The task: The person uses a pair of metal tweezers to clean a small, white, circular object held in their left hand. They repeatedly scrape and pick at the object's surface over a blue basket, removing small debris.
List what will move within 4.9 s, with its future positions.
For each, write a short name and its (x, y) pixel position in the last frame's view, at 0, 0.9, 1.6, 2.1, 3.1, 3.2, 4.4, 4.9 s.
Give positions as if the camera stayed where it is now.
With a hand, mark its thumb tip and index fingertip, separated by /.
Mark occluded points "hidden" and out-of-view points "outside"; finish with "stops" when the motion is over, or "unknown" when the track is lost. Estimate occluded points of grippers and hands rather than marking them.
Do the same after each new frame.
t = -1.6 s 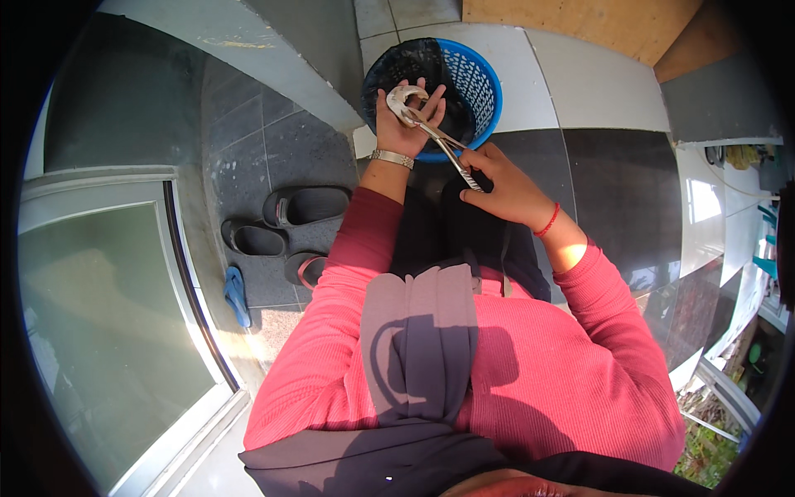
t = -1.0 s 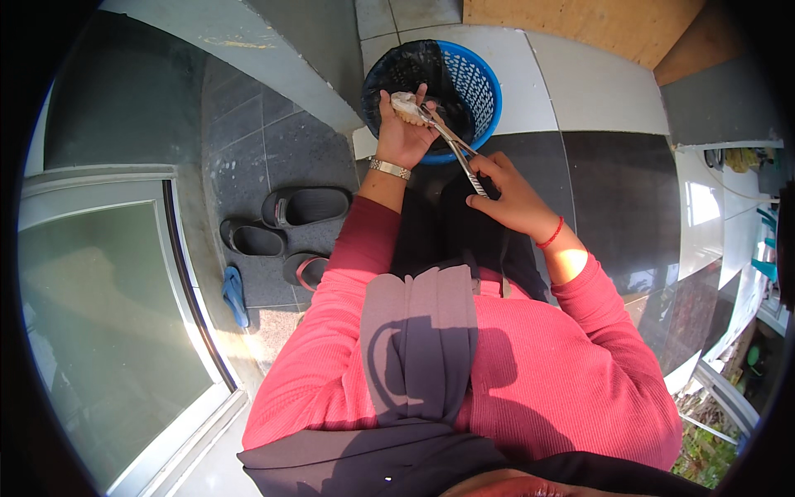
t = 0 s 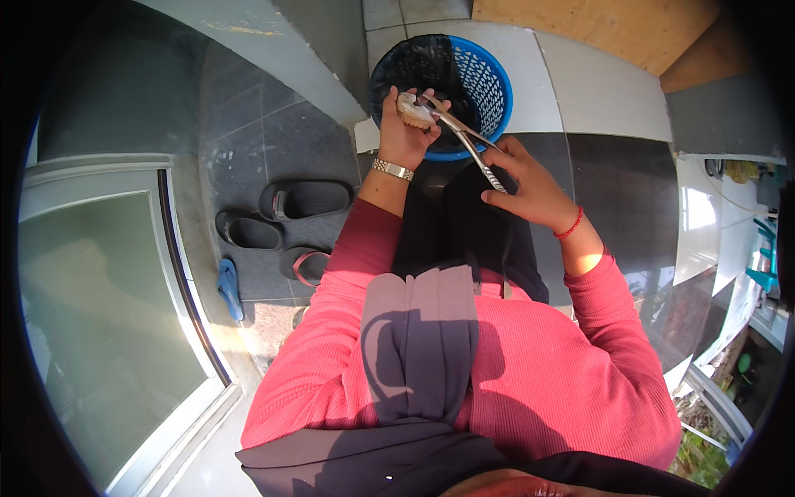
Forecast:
long metal pliers-like tool: (462, 135) (444, 142) (451, 134) (449, 143) (464, 145) (463, 145) (458, 151) (457, 152)
left hand: (391, 88)/(418, 91) (381, 84)/(408, 86) (372, 87)/(403, 84) (383, 88)/(410, 88) (384, 89)/(409, 89) (385, 88)/(409, 89) (395, 90)/(416, 93) (388, 90)/(406, 88)
right hand: (487, 195)/(488, 168) (471, 197)/(472, 166) (474, 187)/(478, 169) (477, 192)/(481, 177) (494, 170)/(479, 170) (494, 172)/(479, 172) (498, 208)/(485, 176) (500, 211)/(491, 181)

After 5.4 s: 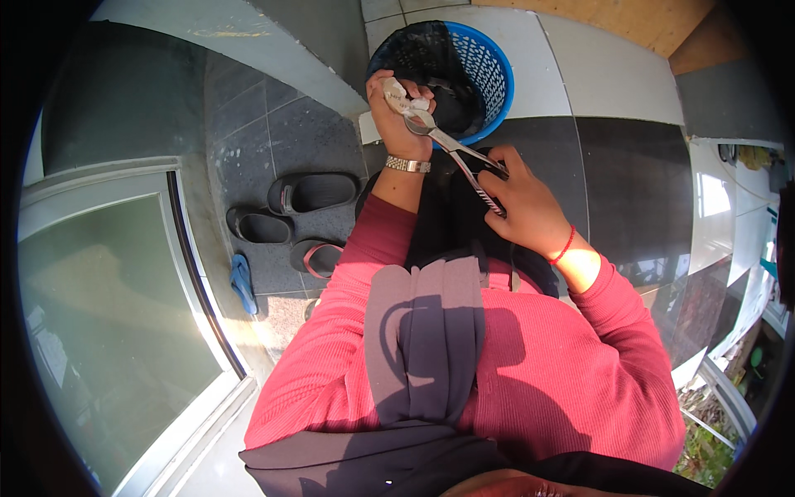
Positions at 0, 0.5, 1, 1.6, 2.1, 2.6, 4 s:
white horseshoe-shaped dental cast: (399, 97) (410, 101) (414, 103) (410, 102) stops
long metal pliers-like tool: (452, 149) (461, 150) (461, 147) (458, 141) (457, 133) (457, 134) (447, 136)
left hand: (372, 81)/(392, 74) (385, 80)/(405, 78) (396, 80)/(416, 82) (394, 80)/(414, 81) (389, 79)/(409, 78) (389, 79)/(409, 78) (375, 81)/(399, 68)
right hand: (498, 208)/(483, 184) (505, 217)/(490, 186) (503, 215)/(487, 182) (504, 200)/(486, 171) (501, 183)/(485, 156) (500, 183)/(484, 158) (469, 196)/(474, 178)

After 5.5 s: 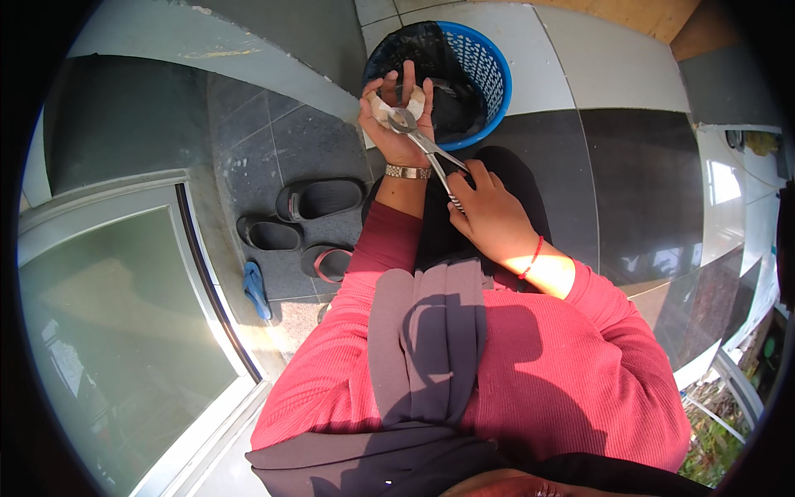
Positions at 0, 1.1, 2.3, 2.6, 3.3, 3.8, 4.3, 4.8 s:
long metal pliers-like tool: (430, 149) (441, 127) (434, 134) (434, 138) (434, 138) (435, 134) (444, 127) (464, 113)
left hand: (359, 99)/(378, 83) (366, 86)/(381, 76) (365, 89)/(383, 78) (362, 92)/(382, 80) (363, 91)/(384, 78) (362, 91)/(381, 79) (371, 88)/(390, 75) (372, 86)/(393, 74)
right hand: (455, 210)/(454, 183) (457, 150)/(474, 150) (457, 184)/(471, 174) (456, 191)/(465, 178) (457, 189)/(458, 171) (459, 176)/(469, 143) (462, 150)/(481, 144) (472, 142)/(491, 148)

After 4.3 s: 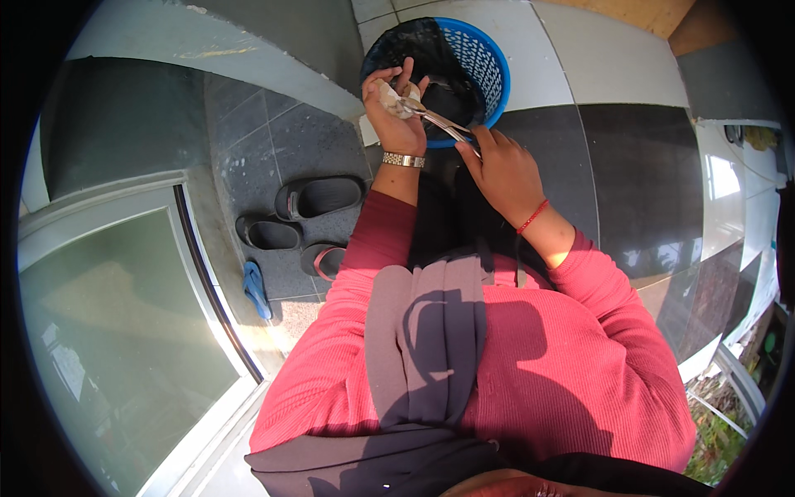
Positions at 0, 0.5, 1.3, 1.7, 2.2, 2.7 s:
long metal pliers-like tool: (442, 123) (462, 109) (476, 100) (464, 103) (461, 106) (462, 109)
left hand: (369, 85)/(388, 72) (369, 83)/(390, 70) (378, 78)/(426, 80) (384, 74)/(424, 80) (385, 78)/(419, 81) (392, 80)/(422, 88)
right hand: (461, 147)/(480, 140) (471, 138)/(490, 144) (512, 139)/(508, 121) (500, 138)/(492, 117) (494, 141)/(492, 123) (494, 146)/(494, 129)

